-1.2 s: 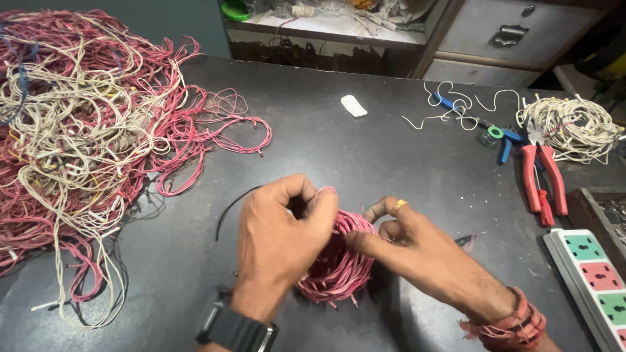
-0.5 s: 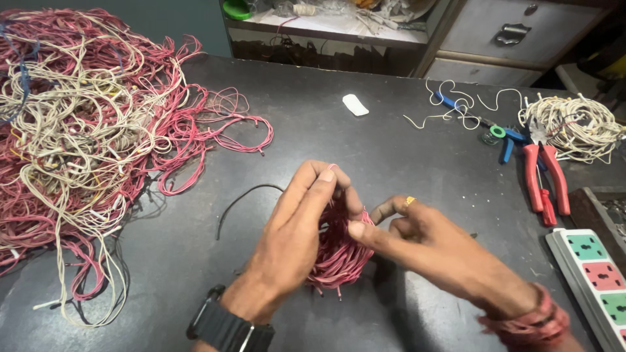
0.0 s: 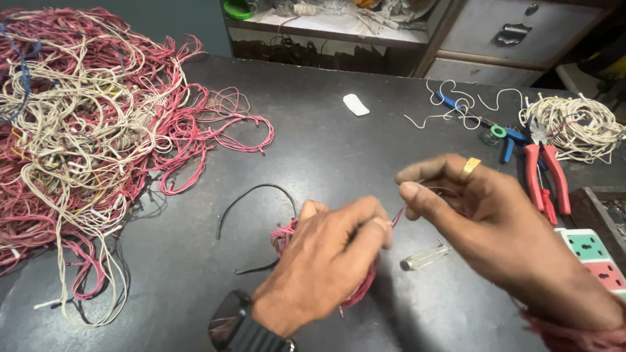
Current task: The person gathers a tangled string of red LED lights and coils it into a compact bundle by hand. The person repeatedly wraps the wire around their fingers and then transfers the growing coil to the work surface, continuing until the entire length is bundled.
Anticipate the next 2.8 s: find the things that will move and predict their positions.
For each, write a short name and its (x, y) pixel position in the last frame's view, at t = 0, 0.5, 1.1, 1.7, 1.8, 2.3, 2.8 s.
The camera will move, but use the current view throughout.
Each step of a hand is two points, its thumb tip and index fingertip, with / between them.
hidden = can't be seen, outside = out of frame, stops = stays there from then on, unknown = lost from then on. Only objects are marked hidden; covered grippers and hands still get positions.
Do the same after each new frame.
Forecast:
coiled bundle of red LED string wire: (328, 259) (323, 258) (330, 260) (331, 257) (331, 254) (341, 247) (338, 242)
left hand: (377, 229)/(383, 243) (391, 235)/(382, 256) (347, 186)/(355, 225) (343, 181)/(345, 220) (343, 180)/(340, 204) (368, 202)/(370, 197) (356, 206)/(358, 199)
right hand: (409, 199)/(398, 187) (401, 204)/(383, 203) (369, 226)/(363, 207) (368, 206)/(366, 207) (364, 204)/(359, 203) (387, 199)/(375, 208) (392, 213)/(388, 193)

